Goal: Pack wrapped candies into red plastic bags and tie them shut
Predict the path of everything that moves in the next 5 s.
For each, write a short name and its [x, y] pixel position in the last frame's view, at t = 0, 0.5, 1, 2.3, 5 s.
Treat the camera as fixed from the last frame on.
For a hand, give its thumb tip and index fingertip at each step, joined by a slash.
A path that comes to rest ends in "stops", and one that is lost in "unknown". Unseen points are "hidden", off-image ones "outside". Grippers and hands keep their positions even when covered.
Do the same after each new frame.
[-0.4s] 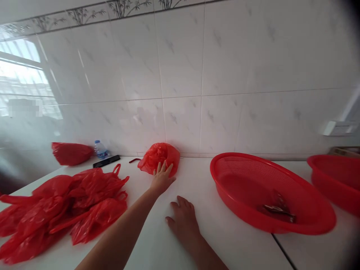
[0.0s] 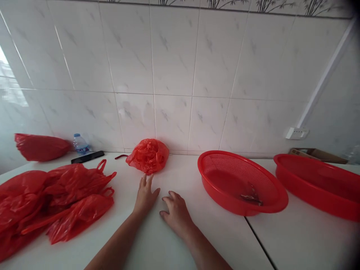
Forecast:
thin red plastic bag: hidden hidden [156, 163] [173, 180] [167, 213]
left hand: [158, 188]/[155, 175] [144, 164]/[145, 155] [155, 166]/[157, 166] [143, 188]/[145, 186] [149, 189]/[149, 194]
right hand: [164, 214]/[163, 201] [167, 208]/[164, 201] [169, 196]/[171, 184] [195, 181]/[189, 175] [176, 201]/[178, 188]

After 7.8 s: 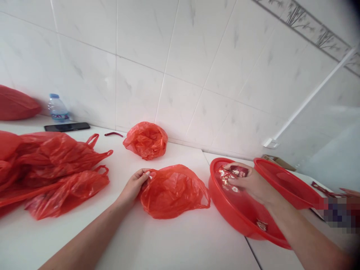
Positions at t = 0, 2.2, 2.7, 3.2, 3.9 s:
handful of wrapped candies: [231, 176] [167, 190] stops
single wrapped candy: [262, 226] hidden hidden [237, 186] [174, 198]

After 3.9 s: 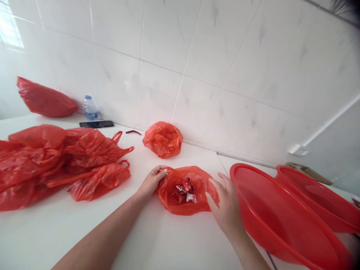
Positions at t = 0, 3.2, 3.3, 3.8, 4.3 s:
thin red plastic bag: [186, 191] [193, 194] stops
left hand: [168, 170]/[169, 172] [182, 179]/[185, 179] [183, 179]/[187, 176] [178, 177]/[179, 180] [181, 181]/[182, 183]

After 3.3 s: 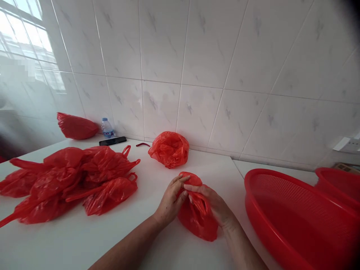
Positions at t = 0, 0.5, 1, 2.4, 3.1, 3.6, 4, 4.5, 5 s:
thin red plastic bag: [197, 209] [195, 212] [197, 210] [193, 203] [188, 205] [135, 152] [110, 158] stops
left hand: [186, 191]/[191, 188] [180, 189]/[183, 193] [184, 193]/[185, 196] [201, 227]/[195, 183] [188, 210]/[188, 199] [130, 158]/[126, 145] [117, 170]/[105, 154] [161, 178]/[165, 167] [173, 166]/[171, 162]
right hand: [201, 187]/[187, 188] [193, 200]/[187, 184] [199, 188]/[193, 179] unknown

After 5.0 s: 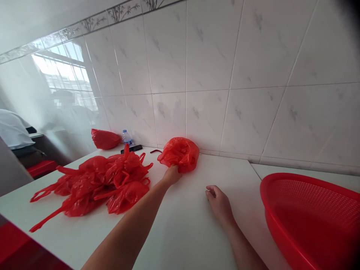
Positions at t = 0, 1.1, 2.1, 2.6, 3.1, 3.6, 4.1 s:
red plastic bag stuffed with spare bags: [180, 154] [188, 167] [181, 160] [176, 161] stops
thin red plastic bag: hidden [196, 183] [235, 176] [211, 179] [215, 193] [210, 198] [199, 192]
left hand: [183, 171]/[181, 167] [186, 189]/[189, 180] [187, 173]/[182, 161] [191, 180]/[185, 165] [195, 198]/[196, 196] [201, 207]/[196, 185] [184, 195]/[190, 192]
right hand: [208, 191]/[206, 189] [196, 196]/[194, 193] [238, 181]/[236, 182] [222, 181]/[221, 188] [228, 186]/[228, 193] [216, 192]/[219, 191] [214, 193]/[210, 187]

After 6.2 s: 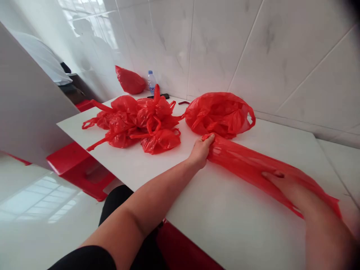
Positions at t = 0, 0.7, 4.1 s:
thin red plastic bag: [267, 173] [255, 170] [259, 175]
left hand: [218, 135]/[217, 141] [221, 138]/[222, 147] [232, 147]/[232, 152]
right hand: [266, 172]/[270, 173] [264, 160]/[271, 153] unknown

